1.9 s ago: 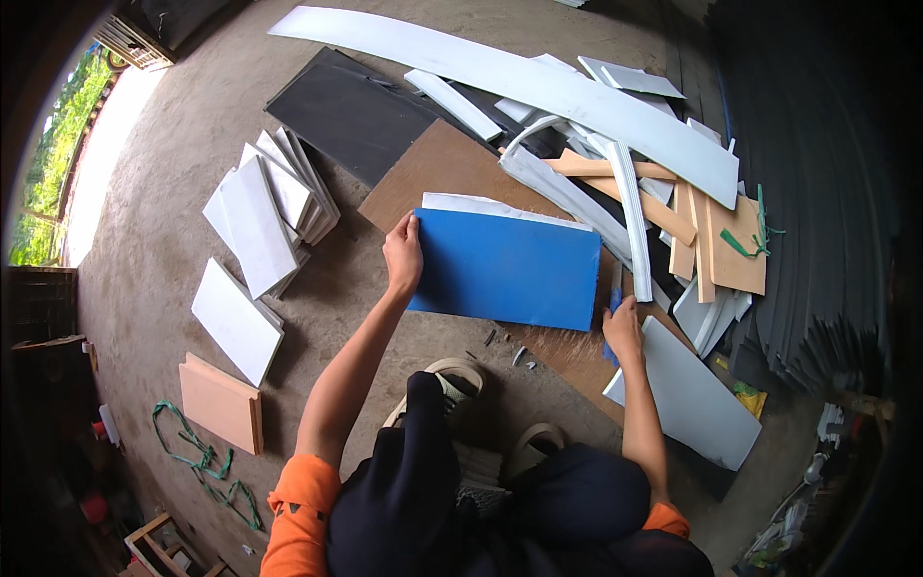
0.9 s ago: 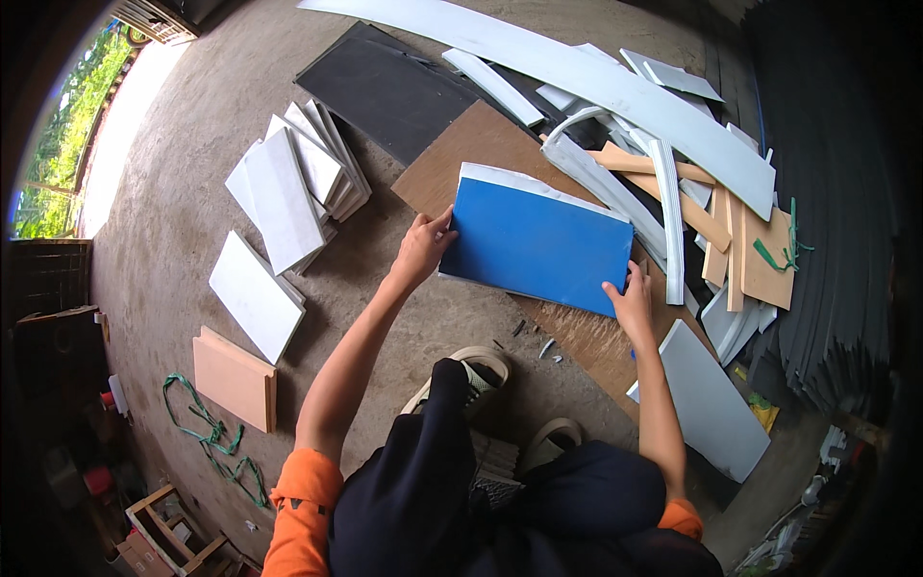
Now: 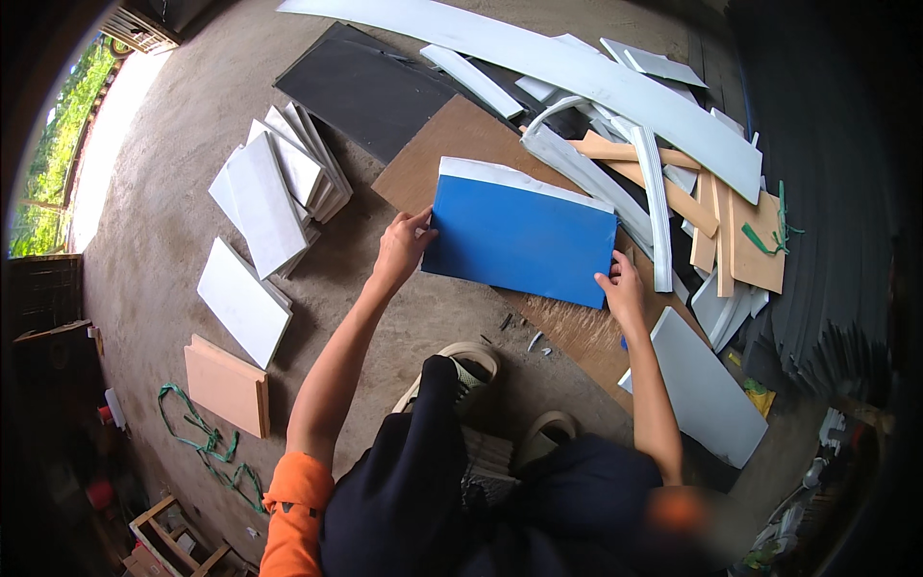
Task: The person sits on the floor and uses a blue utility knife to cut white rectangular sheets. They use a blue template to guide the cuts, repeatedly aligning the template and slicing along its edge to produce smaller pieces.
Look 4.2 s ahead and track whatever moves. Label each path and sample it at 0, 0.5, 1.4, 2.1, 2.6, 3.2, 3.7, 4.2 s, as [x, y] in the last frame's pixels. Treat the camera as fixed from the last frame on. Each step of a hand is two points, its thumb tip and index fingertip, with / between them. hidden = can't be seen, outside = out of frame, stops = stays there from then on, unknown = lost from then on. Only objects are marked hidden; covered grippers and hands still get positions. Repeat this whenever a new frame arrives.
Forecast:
blue rectangular template: [521, 239] [519, 239] [523, 240] [518, 238] [518, 239] [519, 239] [527, 226] [486, 175]
white sheets being trimmed: [526, 182] [525, 180] [529, 182] [528, 181] [529, 182] [524, 181] [535, 161] [532, 114]
left hand: [433, 234]/[433, 207] [431, 234]/[429, 208] [453, 274]/[441, 215] [543, 307]/[541, 224] [568, 302]/[576, 235] [441, 263]/[429, 258] [451, 249]/[443, 244] [471, 207]/[460, 197]
right hand: [596, 276]/[612, 254] [602, 270]/[613, 251] [600, 270]/[610, 258] [593, 268]/[605, 257] [592, 264]/[606, 254] [597, 264]/[612, 251] [604, 267]/[616, 251] [558, 269]/[563, 254]

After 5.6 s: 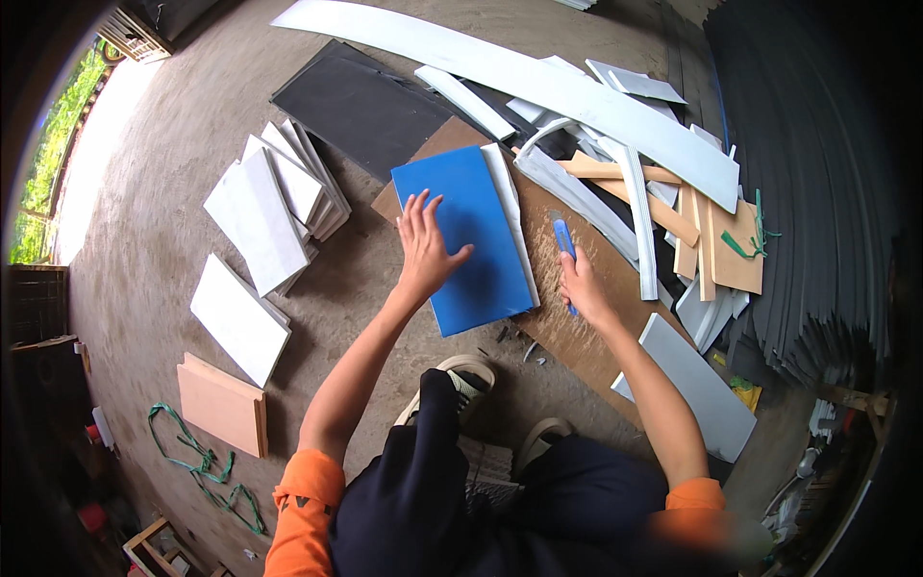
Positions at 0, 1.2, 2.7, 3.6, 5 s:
white sheets being trimmed: [511, 219] [502, 198] [516, 235] [516, 219] [513, 219]
blue utility knife: [565, 252] [531, 259] [508, 178] [546, 330] [551, 347]
left hand: [468, 251]/[437, 199] [493, 278]/[473, 194] stops
right hand: [562, 253]/[563, 263] [518, 243]/[521, 250] [488, 168]/[493, 183] [539, 333]/[547, 334] [538, 319]/[543, 323]

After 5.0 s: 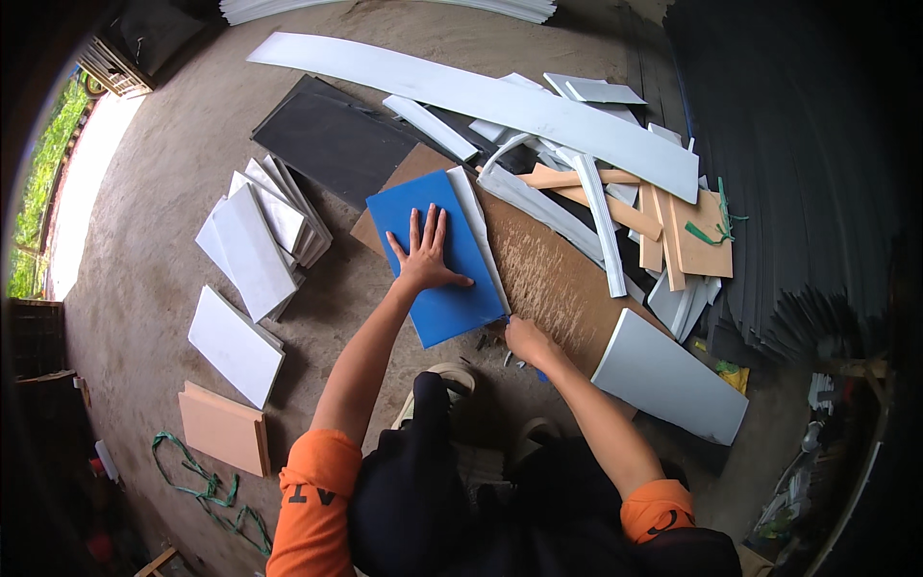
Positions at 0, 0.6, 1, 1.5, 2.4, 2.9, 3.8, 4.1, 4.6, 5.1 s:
blue rectangular template: [437, 257] [436, 255] [432, 246] [404, 255] stops
white sheets being trimmed: [479, 235] [474, 226] [474, 230] [568, 191] [570, 274] [565, 275] [559, 286] [559, 295] [568, 296] [567, 293]
blue utility knife: [525, 351] [497, 229] [499, 217] [657, 201] [682, 295] [654, 268] [639, 272] [640, 280] [633, 288] [609, 291]
left hand: [469, 288]/[441, 213] [468, 260]/[436, 217] [471, 250]/[441, 210] [470, 150]/[456, 105] [556, 248]/[564, 196] [615, 232]/[624, 208] [611, 242]/[615, 225] [611, 259]/[620, 240] [618, 269]/[627, 250] [626, 281]/[629, 254]
right hand: [511, 326]/[518, 329] [484, 231]/[496, 225] [480, 220]/[494, 214] [626, 192]/[645, 192] [675, 295]/[675, 280] [642, 288]/[649, 285] [639, 285]/[633, 298] [636, 286]/[634, 298] [629, 295]/[628, 303] [608, 297]/[605, 308]

